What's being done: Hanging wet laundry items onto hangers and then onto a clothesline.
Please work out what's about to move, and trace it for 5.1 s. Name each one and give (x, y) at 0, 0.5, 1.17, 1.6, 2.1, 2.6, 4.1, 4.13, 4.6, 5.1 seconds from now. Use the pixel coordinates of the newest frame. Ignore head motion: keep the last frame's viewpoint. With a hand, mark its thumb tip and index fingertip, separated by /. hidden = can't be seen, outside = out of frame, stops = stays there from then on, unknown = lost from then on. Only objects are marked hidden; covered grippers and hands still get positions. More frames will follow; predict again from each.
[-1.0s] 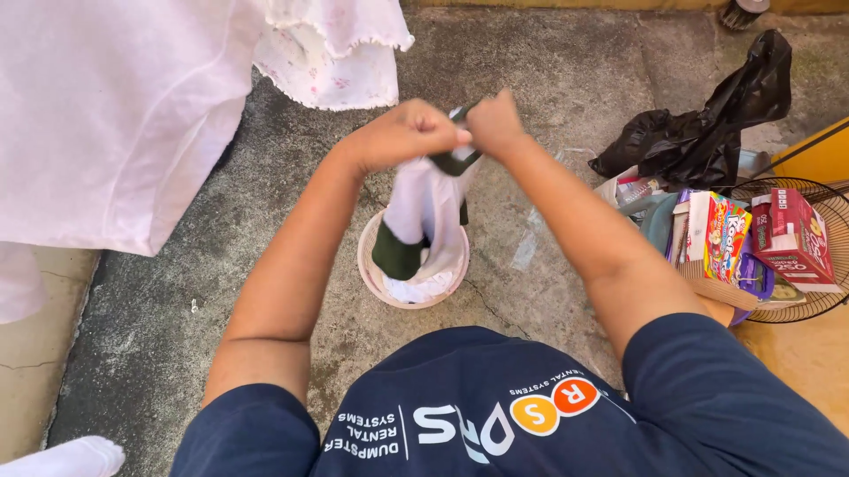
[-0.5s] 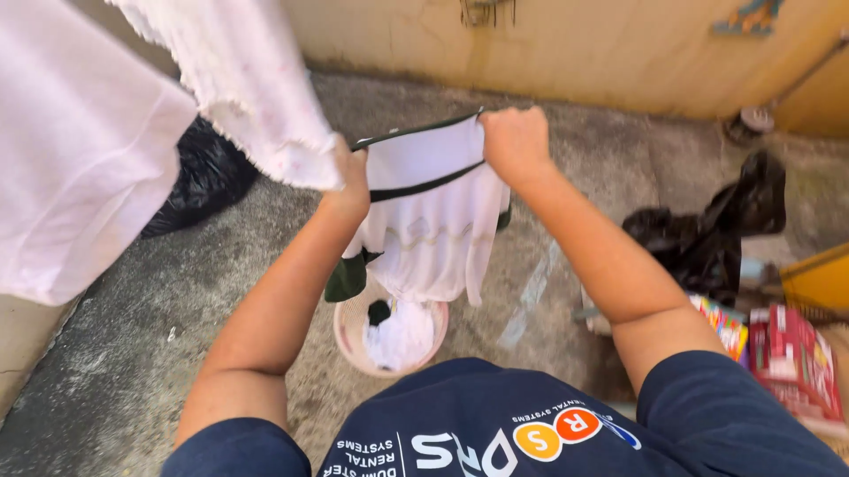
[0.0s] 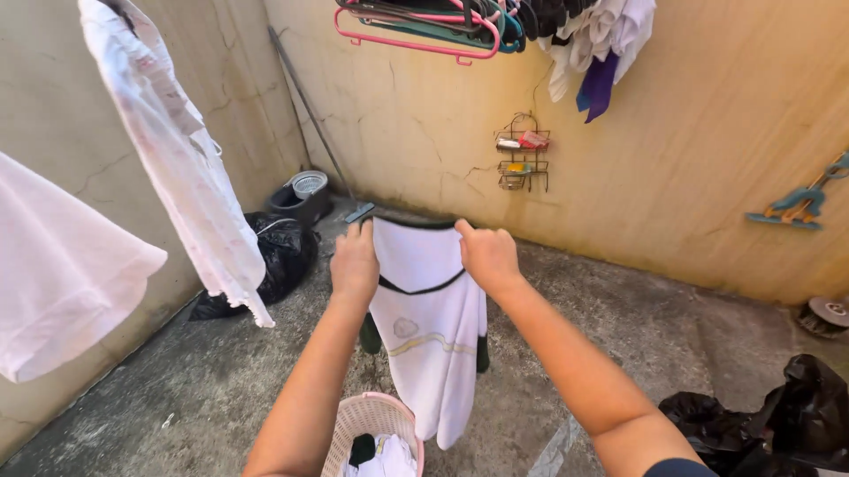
white t-shirt with dark green sleeves and collar: (427, 318) (418, 290) (420, 280) (398, 239) (384, 234) (373, 244) (386, 267) (387, 268) (384, 293) (345, 393)
pink plastic hanger: (418, 27) (418, 27) (418, 27) (418, 27) (439, 28) (495, 49) (441, 141) (431, 143) (374, 191) (274, 303)
left hand: (364, 247)/(368, 222) (358, 219)/(357, 186) (354, 184)/(361, 153) (373, 102)/(379, 81) (350, 67)/(356, 49) (342, 86)/(350, 66) (367, 122)/(363, 119) (366, 123)/(361, 121) (302, 202)/(295, 204) (224, 414)/(223, 413)
right hand: (461, 238)/(459, 231) (452, 205)/(448, 198) (443, 184)/(446, 178) (479, 45)/(490, 13) (486, 41)/(484, 34) (530, 32)/(545, 24) (466, 159)/(466, 146) (444, 185)/(442, 168) (434, 190)/(436, 198) (350, 206)/(348, 209)

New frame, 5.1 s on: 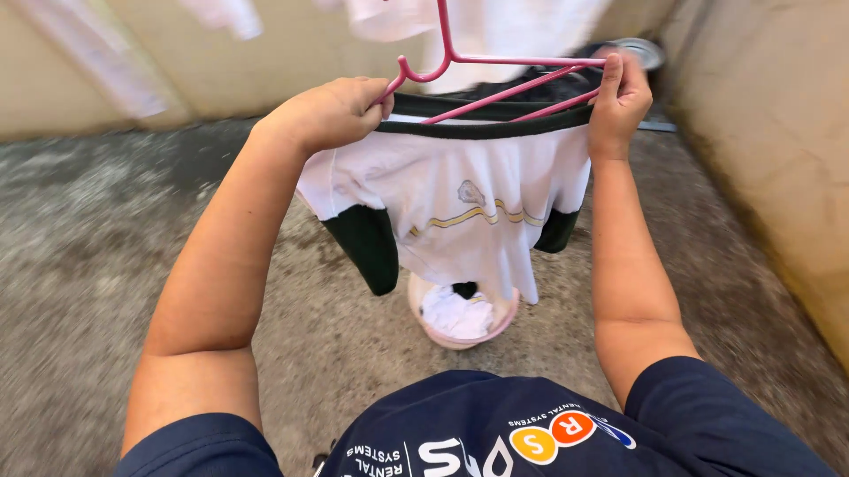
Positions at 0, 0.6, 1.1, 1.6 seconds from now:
white t-shirt with dark green sleeves and collar: (451, 199) (156, 288) (39, 283) outside
pink plastic hanger: (471, 82) (116, 162) outside outside
left hand: (377, 111)/(379, 113) outside outside outside
right hand: (614, 58)/(611, 64) (227, 76)/(227, 68) outside/(2, 105) outside

